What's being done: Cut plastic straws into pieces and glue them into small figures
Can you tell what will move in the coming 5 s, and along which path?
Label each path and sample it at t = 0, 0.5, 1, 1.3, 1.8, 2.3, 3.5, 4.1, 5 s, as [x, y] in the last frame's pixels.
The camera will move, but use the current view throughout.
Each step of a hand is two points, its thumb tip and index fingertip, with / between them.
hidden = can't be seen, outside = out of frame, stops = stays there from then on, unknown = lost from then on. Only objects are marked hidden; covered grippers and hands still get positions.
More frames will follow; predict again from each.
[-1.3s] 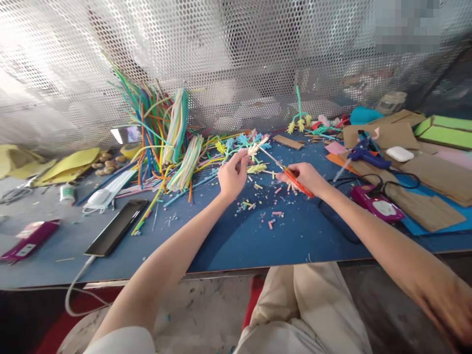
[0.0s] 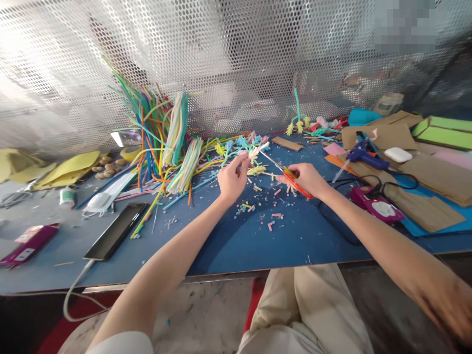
red and yellow handled scissors: [288, 174] [288, 174] [289, 173] [289, 172] [289, 172] [290, 172] [308, 167] stops
pale pink pipe-cleaner flower with stem: [255, 151] [255, 152] [256, 153] [256, 153] [256, 152] [255, 152] [274, 170] stops
left hand: [247, 161]/[249, 159] [248, 161]/[249, 159] [248, 161]/[250, 160] [247, 162]/[250, 160] [247, 161]/[249, 159] [247, 161]/[249, 158] [264, 174]/[265, 182] [266, 177]/[267, 177] [267, 177]/[266, 176]
right hand: [277, 181]/[296, 183] [279, 180]/[297, 181] [280, 180]/[300, 180] [281, 180]/[299, 180] [283, 179]/[301, 181] [286, 178]/[301, 184] [280, 171]/[277, 171] [286, 169]/[285, 174] [288, 168]/[286, 171]

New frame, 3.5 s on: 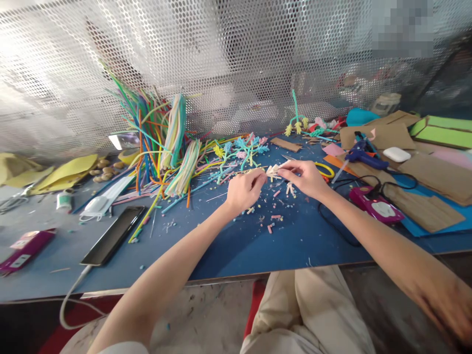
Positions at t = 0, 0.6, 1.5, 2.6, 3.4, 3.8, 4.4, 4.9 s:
left hand: [263, 176]/[265, 184] [266, 179]/[266, 178] [266, 178]/[265, 178] [261, 176]/[261, 173] [265, 177]/[264, 175] stops

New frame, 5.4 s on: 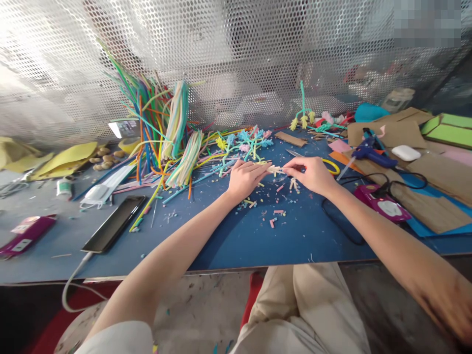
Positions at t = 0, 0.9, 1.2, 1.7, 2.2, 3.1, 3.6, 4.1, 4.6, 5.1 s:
pale pink pipe-cleaner flower with stem: [275, 169] [275, 167] [276, 167] [275, 163] [272, 163] [272, 163] [272, 163] [278, 159] stops
left hand: [268, 173]/[271, 165] [267, 171]/[267, 166] [267, 170]/[267, 167] [265, 168]/[266, 166] [263, 165]/[263, 164] [263, 165]/[264, 164] [262, 165]/[263, 164] [267, 172]/[270, 170] [274, 186]/[281, 178] [273, 185]/[278, 180]
right hand: [285, 170]/[285, 173] [288, 166]/[289, 174] [286, 166]/[291, 177] [288, 163]/[289, 166] [289, 163]/[289, 166] [287, 165]/[287, 165] [287, 165]/[287, 166] [292, 159]/[293, 161] stops

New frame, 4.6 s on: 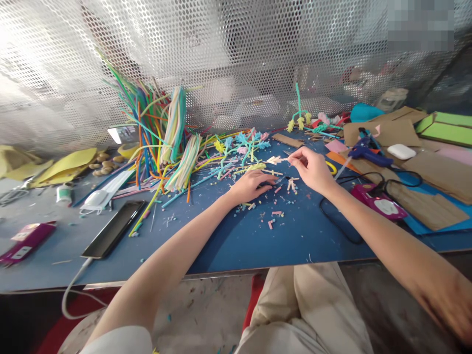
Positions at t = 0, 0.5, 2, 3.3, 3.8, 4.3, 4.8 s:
left hand: [271, 187]/[279, 179] [271, 186]/[276, 181] [233, 152]/[233, 151] [218, 141]/[217, 140] [237, 149]/[233, 151] [255, 174]/[254, 175] [251, 178]/[252, 180]

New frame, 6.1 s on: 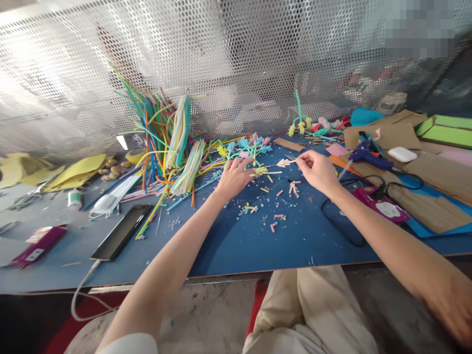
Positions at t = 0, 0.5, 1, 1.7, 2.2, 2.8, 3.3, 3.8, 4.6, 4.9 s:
pale pink pipe-cleaner flower with stem: [285, 162] [282, 163] [290, 158] [303, 149] [303, 149] [321, 141] [328, 139] [296, 149] [284, 155] [283, 156]
left hand: [252, 178]/[257, 175] [245, 162]/[245, 163] [216, 147]/[218, 151] [252, 168]/[253, 163] [252, 169]/[252, 167] [243, 161]/[242, 161] [231, 168]/[229, 170] [235, 177]/[232, 179] [240, 187]/[242, 187] [239, 187]/[243, 187]

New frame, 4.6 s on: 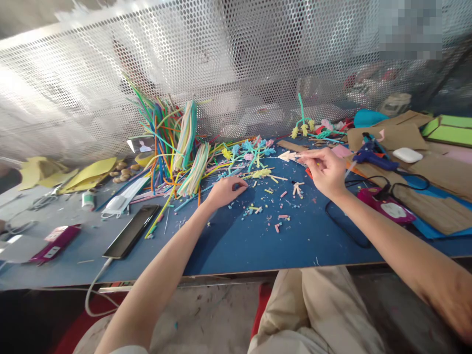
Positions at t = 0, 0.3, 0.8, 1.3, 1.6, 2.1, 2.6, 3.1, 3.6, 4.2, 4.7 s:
pale pink pipe-cleaner flower with stem: [288, 156] [287, 157] [291, 154] [289, 155] [291, 155] [296, 149] [296, 150] [295, 151] [293, 153] stops
left hand: [245, 188]/[247, 188] [244, 188]/[248, 187] [249, 188]/[249, 187] [248, 187]/[247, 187] [248, 180]/[247, 180] [269, 187]/[269, 187] [269, 184]/[267, 186] [244, 188]/[243, 190] [244, 201]/[243, 201] [240, 191]/[243, 191] [249, 198]/[250, 199]

